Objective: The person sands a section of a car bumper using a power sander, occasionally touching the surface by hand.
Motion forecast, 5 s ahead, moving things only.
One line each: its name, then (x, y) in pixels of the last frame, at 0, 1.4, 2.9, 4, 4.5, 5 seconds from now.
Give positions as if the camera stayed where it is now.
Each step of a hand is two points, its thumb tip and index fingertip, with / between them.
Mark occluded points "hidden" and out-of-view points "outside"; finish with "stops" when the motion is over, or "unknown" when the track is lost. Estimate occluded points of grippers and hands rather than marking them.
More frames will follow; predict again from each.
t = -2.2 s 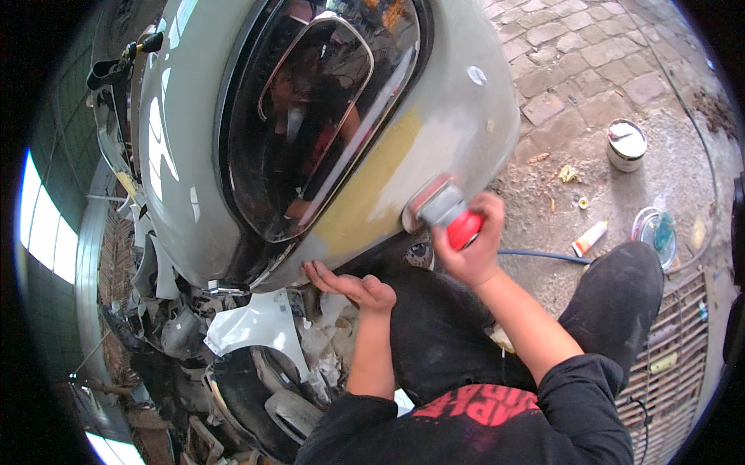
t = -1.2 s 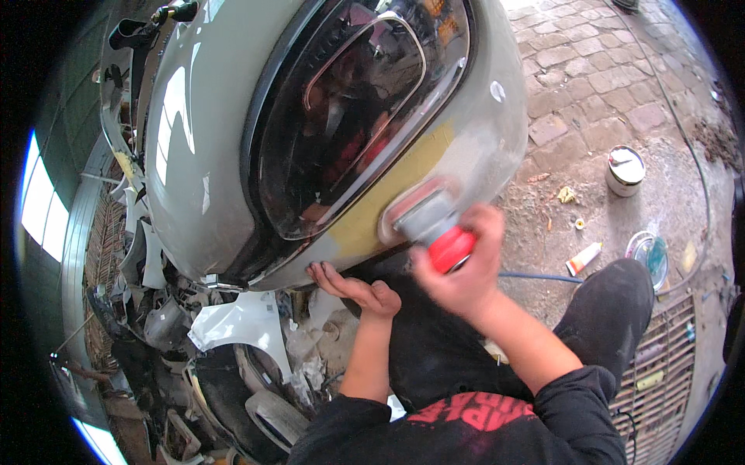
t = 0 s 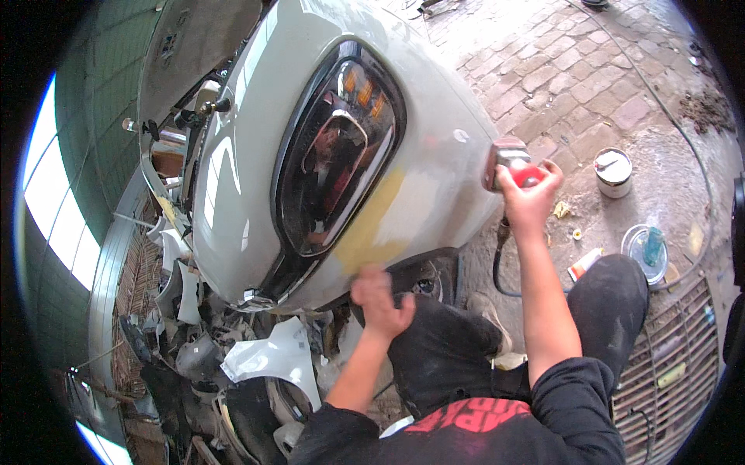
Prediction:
red and gray power sander: (512, 166) (496, 187) (385, 283) (388, 262) (377, 273) (429, 220)
left hand: (408, 292)/(380, 267) (440, 309)/(440, 291) (402, 311)/(405, 287) (410, 290)/(411, 269) (402, 296)/(399, 280) (459, 244)/(434, 239)
right hand: (503, 168)/(545, 162) (492, 201)/(519, 176) (389, 309)/(389, 286) (402, 283)/(402, 262) (387, 295)/(389, 278) (454, 225)/(453, 210)

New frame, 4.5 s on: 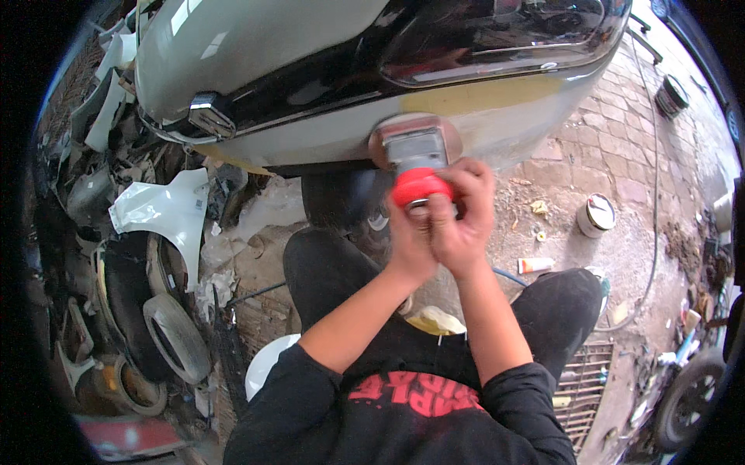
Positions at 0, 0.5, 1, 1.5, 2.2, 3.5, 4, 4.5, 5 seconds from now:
red and gray power sander: (417, 159) (514, 143) (407, 170) (462, 152) (490, 151) (503, 146) (568, 196) (649, 214) (571, 204)
left hand: (439, 207)/(419, 181) (536, 189)/(492, 163) (424, 203)/(431, 186) (492, 204)/(456, 174) (501, 194)/(473, 168) (512, 207)/(495, 158) (542, 272)/(536, 214) (415, 190)/(439, 169) (496, 260)/(492, 238)
right hand: (429, 196)/(441, 176) (547, 170)/(548, 155) (416, 204)/(430, 181) (488, 182)/(499, 168) (521, 175)/(525, 163) (525, 191)/(540, 150) (545, 218)/(594, 198) (638, 224)/(661, 229) (561, 233)/(590, 205)

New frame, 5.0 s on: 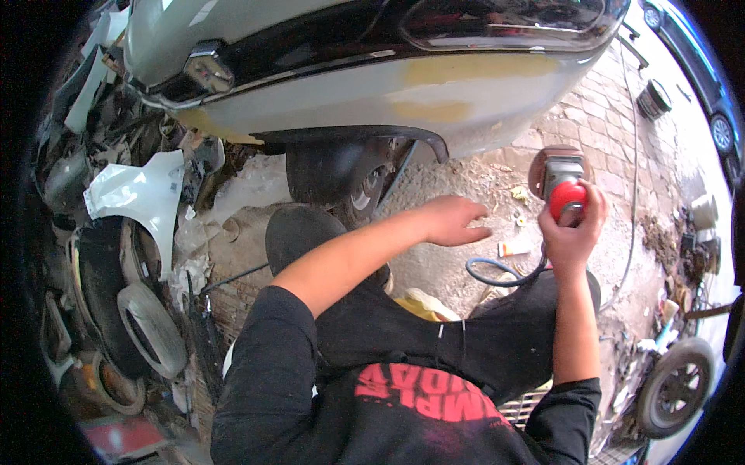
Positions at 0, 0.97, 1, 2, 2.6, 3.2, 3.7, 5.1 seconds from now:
red and gray power sander: (563, 181) (494, 154) (493, 152) (472, 141) (470, 143) (465, 134) (470, 134) (465, 138)
left hand: (487, 235)/(482, 215) (501, 198)/(516, 176) (500, 196)/(516, 173) (478, 187)/(505, 158) (472, 184)/(508, 162) (463, 184)/(503, 159) (468, 184)/(503, 159) (466, 186)/(494, 160)
right hand: (553, 209)/(582, 182) (504, 193)/(495, 168) (502, 191)/(495, 166) (479, 183)/(480, 152) (481, 183)/(480, 156) (473, 180)/(477, 149) (476, 181)/(478, 150) (471, 182)/(473, 153)

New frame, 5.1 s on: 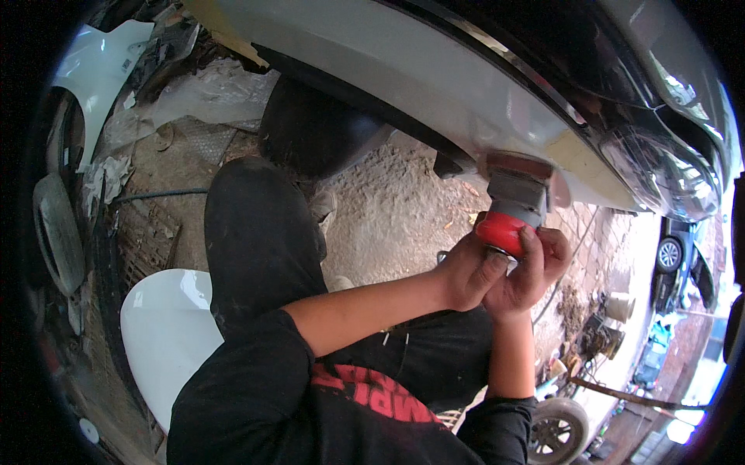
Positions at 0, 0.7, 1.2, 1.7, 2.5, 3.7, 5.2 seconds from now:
red and gray power sander: (516, 202) (513, 201) (519, 194) (514, 201) (523, 202) (516, 206) (570, 270)
left hand: (502, 264)/(523, 233) (501, 264)/(521, 235) (501, 265)/(520, 235) (503, 264)/(520, 239) (513, 267)/(527, 239) (501, 259)/(525, 240) (504, 319)/(501, 279)
right hand: (495, 246)/(518, 226) (492, 251)/(522, 228) (491, 248)/(529, 223) (491, 249)/(520, 228) (500, 253)/(532, 228) (501, 250)/(518, 228) (557, 279)/(586, 283)

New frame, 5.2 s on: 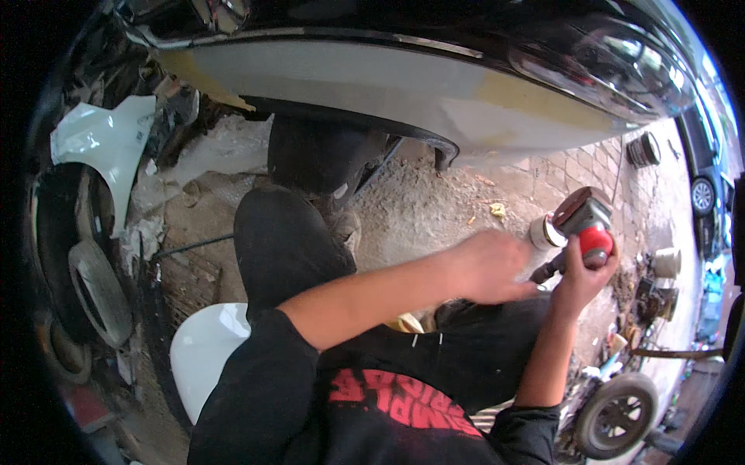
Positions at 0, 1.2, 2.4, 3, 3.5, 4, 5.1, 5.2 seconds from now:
red and gray power sander: (587, 224) (591, 230) (513, 188) (511, 177) (506, 177) (507, 178) (500, 179) (509, 174)
left hand: (527, 287)/(517, 250) (390, 134)/(397, 77) (522, 237)/(529, 216) (527, 227)/(532, 203) (522, 225)/(526, 203) stops
right hand: (575, 237)/(608, 234) (575, 244)/(610, 237) (501, 229)/(510, 202) (500, 216)/(514, 192) (498, 213)/(512, 190) (498, 214)/(516, 190) stops

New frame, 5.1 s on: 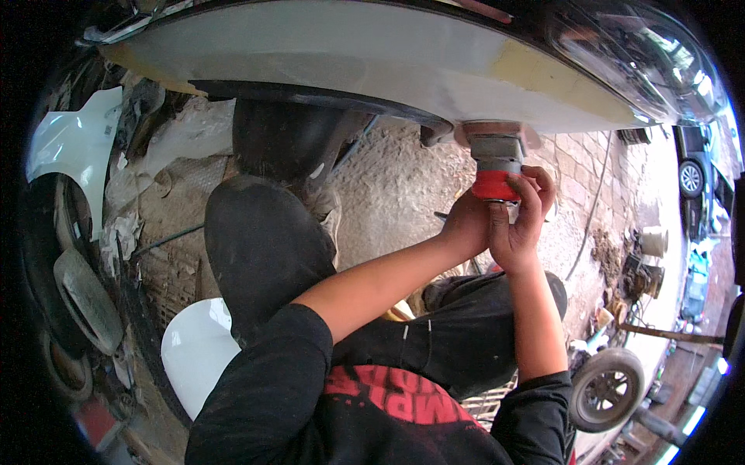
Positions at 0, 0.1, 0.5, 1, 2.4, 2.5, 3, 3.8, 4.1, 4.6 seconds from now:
red and gray power sander: (496, 159) (506, 155) (511, 150) (517, 146) (505, 154) (497, 158) (504, 160) (513, 150) stops
left hand: (512, 209)/(514, 188) (516, 209)/(518, 187) (520, 207)/(521, 183) (523, 205)/(522, 183) (511, 206)/(510, 183) (512, 208)/(510, 185) (516, 211)/(515, 184) (519, 202)/(515, 178) (519, 204)/(515, 180) (522, 197)/(521, 178)
right hand: (493, 200)/(513, 176) (498, 199)/(520, 175) (503, 200)/(528, 173) (512, 201)/(540, 173) (502, 199)/(524, 173) (501, 198)/(522, 174) (514, 202)/(533, 177) (521, 198)/(543, 174) stops

